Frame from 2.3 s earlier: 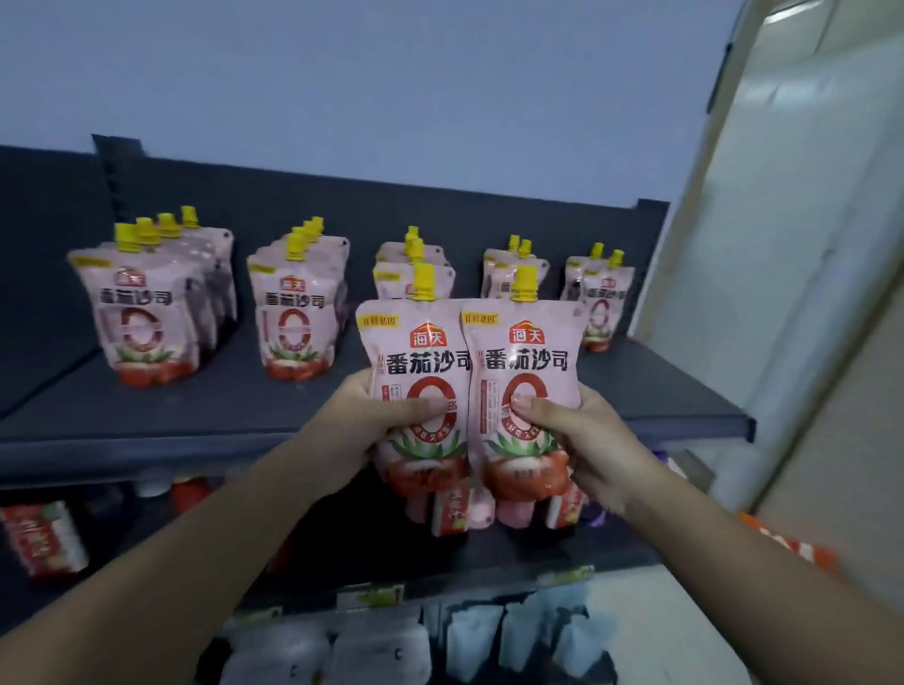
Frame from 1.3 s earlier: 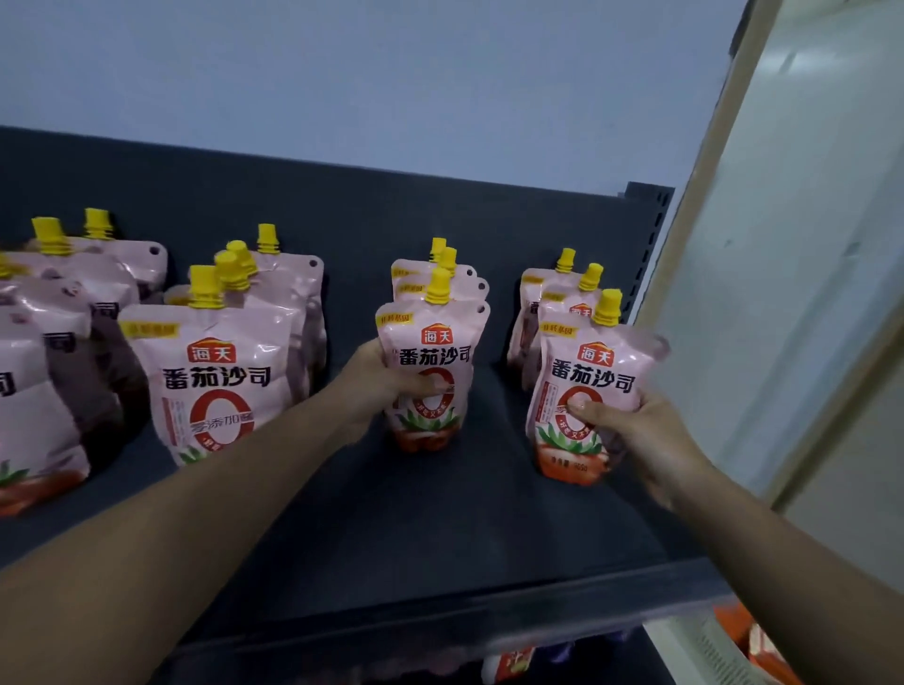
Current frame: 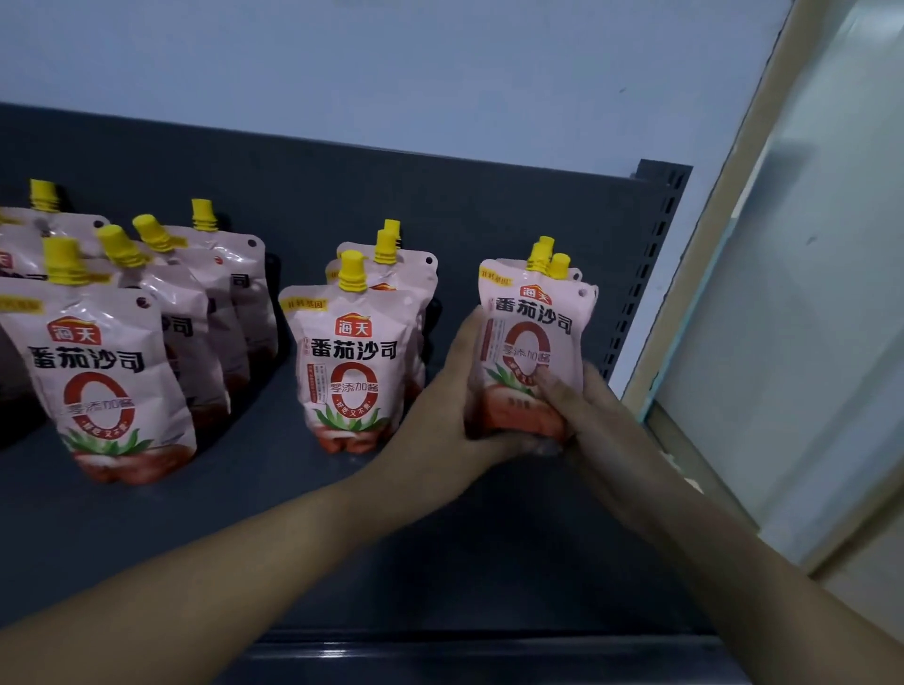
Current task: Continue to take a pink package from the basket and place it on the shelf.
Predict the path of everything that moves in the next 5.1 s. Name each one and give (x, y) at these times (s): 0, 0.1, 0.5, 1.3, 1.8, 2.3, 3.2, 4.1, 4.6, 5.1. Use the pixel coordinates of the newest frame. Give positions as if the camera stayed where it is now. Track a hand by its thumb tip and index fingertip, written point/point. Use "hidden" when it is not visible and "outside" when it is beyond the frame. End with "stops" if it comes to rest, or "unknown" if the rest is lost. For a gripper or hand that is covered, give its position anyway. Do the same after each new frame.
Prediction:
pink ketchup pouch with yellow cap: (353, 367) (353, 367) (353, 367) (353, 367) (353, 367) (353, 367) (326, 290) (341, 295) (335, 304) (372, 352)
pink ketchup pouch with yellow cap: (530, 349) (532, 343) (535, 344) (553, 354) (552, 375) stops
left hand: (542, 444)/(491, 307) (538, 431)/(507, 309) (510, 424)/(515, 311) (541, 438)/(465, 271) (529, 426)/(525, 354) (454, 476)/(454, 432) (296, 276)/(316, 267) (317, 337)/(273, 238) (336, 408)/(265, 243) (363, 422)/(337, 304)
right hand: (537, 378)/(533, 339) (516, 421)/(558, 310) (531, 425)/(533, 348) (548, 463)/(547, 359) (548, 422)/(543, 386) (537, 428)/(568, 442) (315, 409)/(371, 275) (385, 356)/(381, 279) (364, 433)/(376, 311) (367, 428)/(388, 369)

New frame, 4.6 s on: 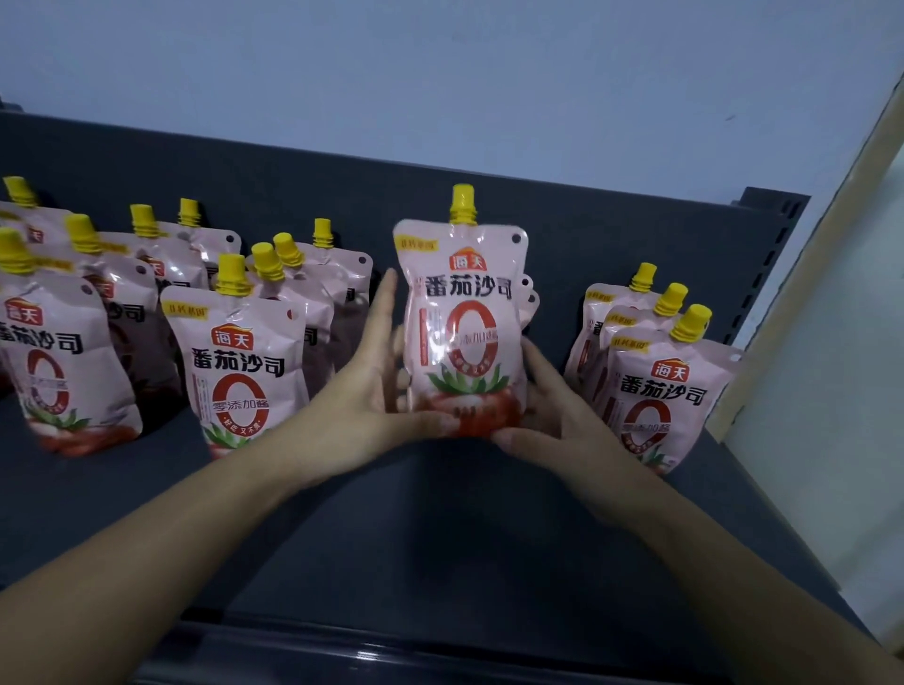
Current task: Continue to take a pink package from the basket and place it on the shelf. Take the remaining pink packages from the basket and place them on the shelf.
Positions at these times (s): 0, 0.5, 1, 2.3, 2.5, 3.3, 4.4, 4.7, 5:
pink ketchup pouch with yellow cap: (465, 325) (477, 370) (475, 372) hidden hidden hidden hidden hidden hidden
left hand: (458, 424)/(398, 264) (462, 437)/(446, 322) (447, 455)/(420, 338) unknown
right hand: (482, 451)/(496, 332) (463, 444)/(486, 387) (474, 445)/(502, 390) unknown

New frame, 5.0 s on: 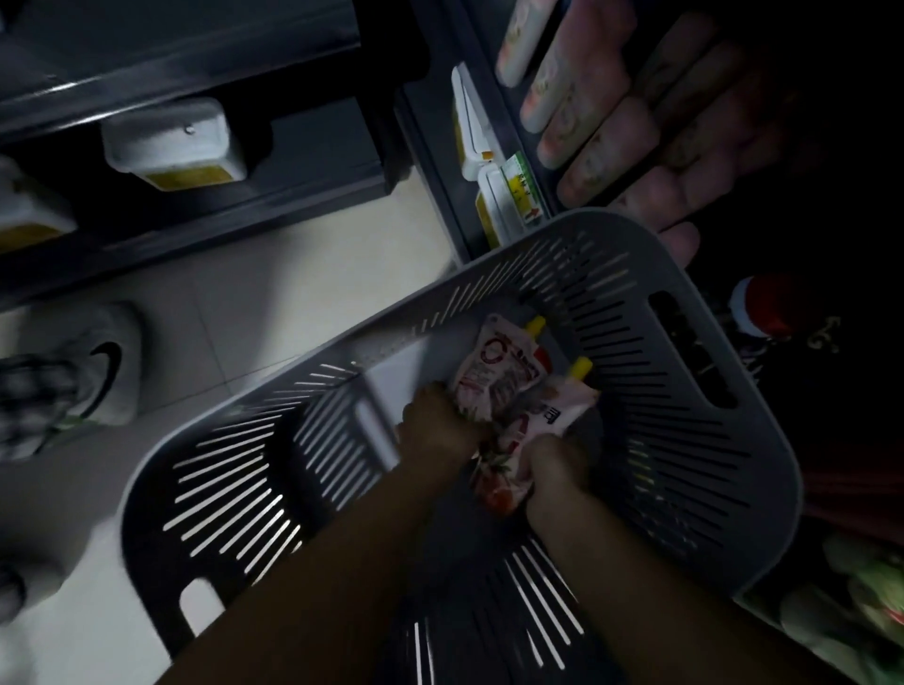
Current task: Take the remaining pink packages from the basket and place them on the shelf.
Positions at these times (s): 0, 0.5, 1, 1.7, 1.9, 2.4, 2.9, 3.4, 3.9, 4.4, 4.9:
pink ketchup pouch with yellow cap: (494, 373) (454, 420) (454, 429) hidden hidden hidden hidden hidden hidden hidden hidden
pink ketchup pouch with yellow cap: (534, 438) (523, 435) (524, 442) outside hidden hidden hidden hidden hidden hidden hidden
left hand: (496, 422)/(459, 395) (453, 459)/(439, 439) (474, 450)/(466, 434) unknown
right hand: (522, 446)/(524, 435) (489, 420)/(498, 419) (499, 439)/(501, 428) outside/(766, 435) unknown

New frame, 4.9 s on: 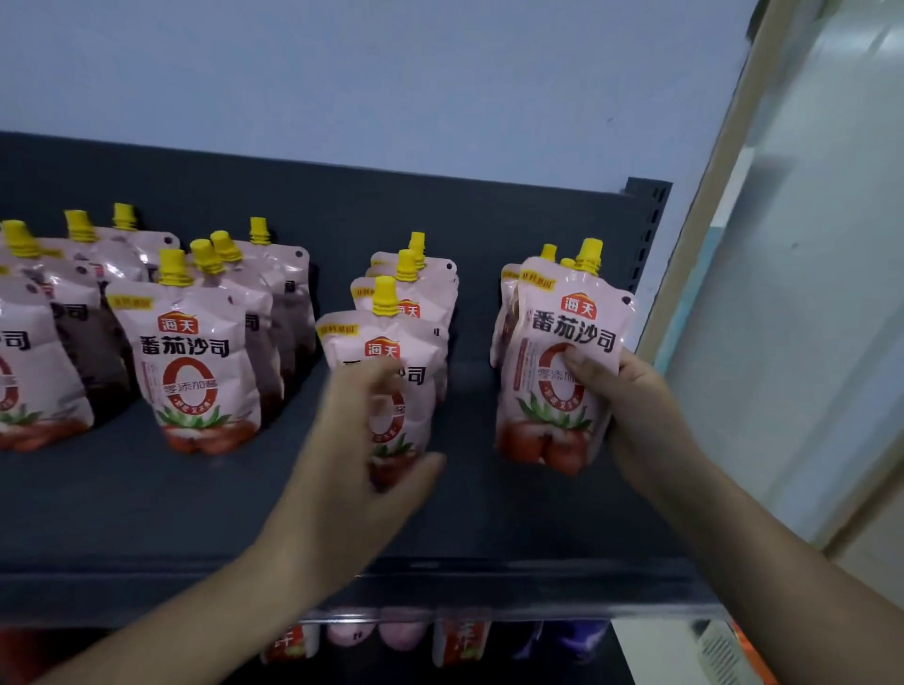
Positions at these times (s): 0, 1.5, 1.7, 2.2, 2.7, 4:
pink ketchup pouch with yellow cap: (564, 370) (579, 268) (576, 289) (594, 305) (583, 338) (573, 389)
left hand: (452, 463)/(415, 359) (564, 354)/(550, 249) (557, 371)/(562, 266) (537, 365)/(565, 261) (552, 325)/(569, 313) (483, 481)/(492, 463)
right hand: (565, 359)/(552, 342) (602, 339)/(613, 268) (615, 352)/(611, 286) (575, 422)/(627, 271) (581, 437)/(572, 354) (567, 421)/(614, 411)

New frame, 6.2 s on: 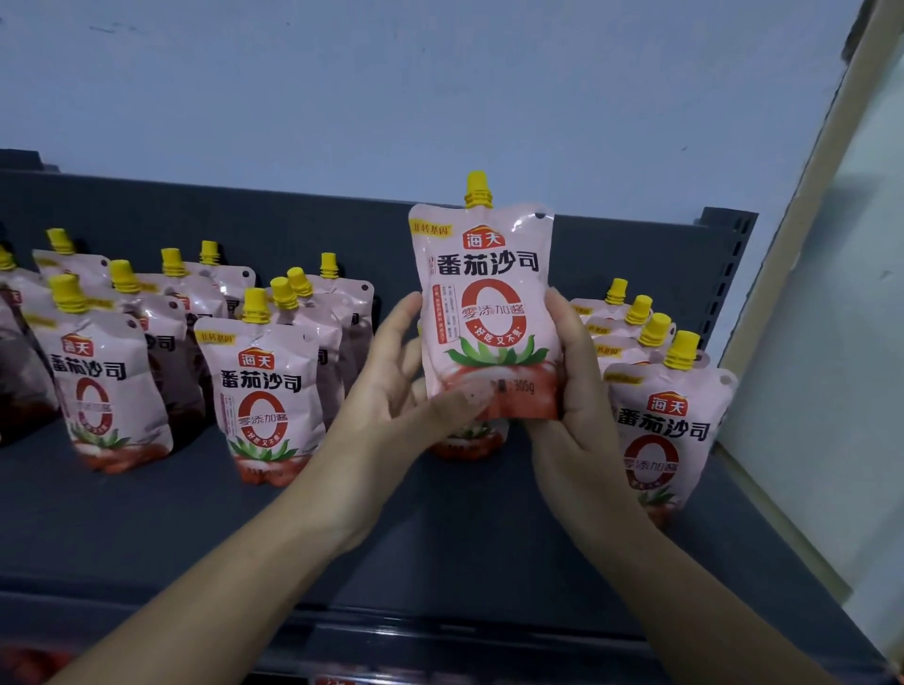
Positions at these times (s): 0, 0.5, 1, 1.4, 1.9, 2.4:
pink ketchup pouch with yellow cap: hidden (452, 392) (469, 411) stops

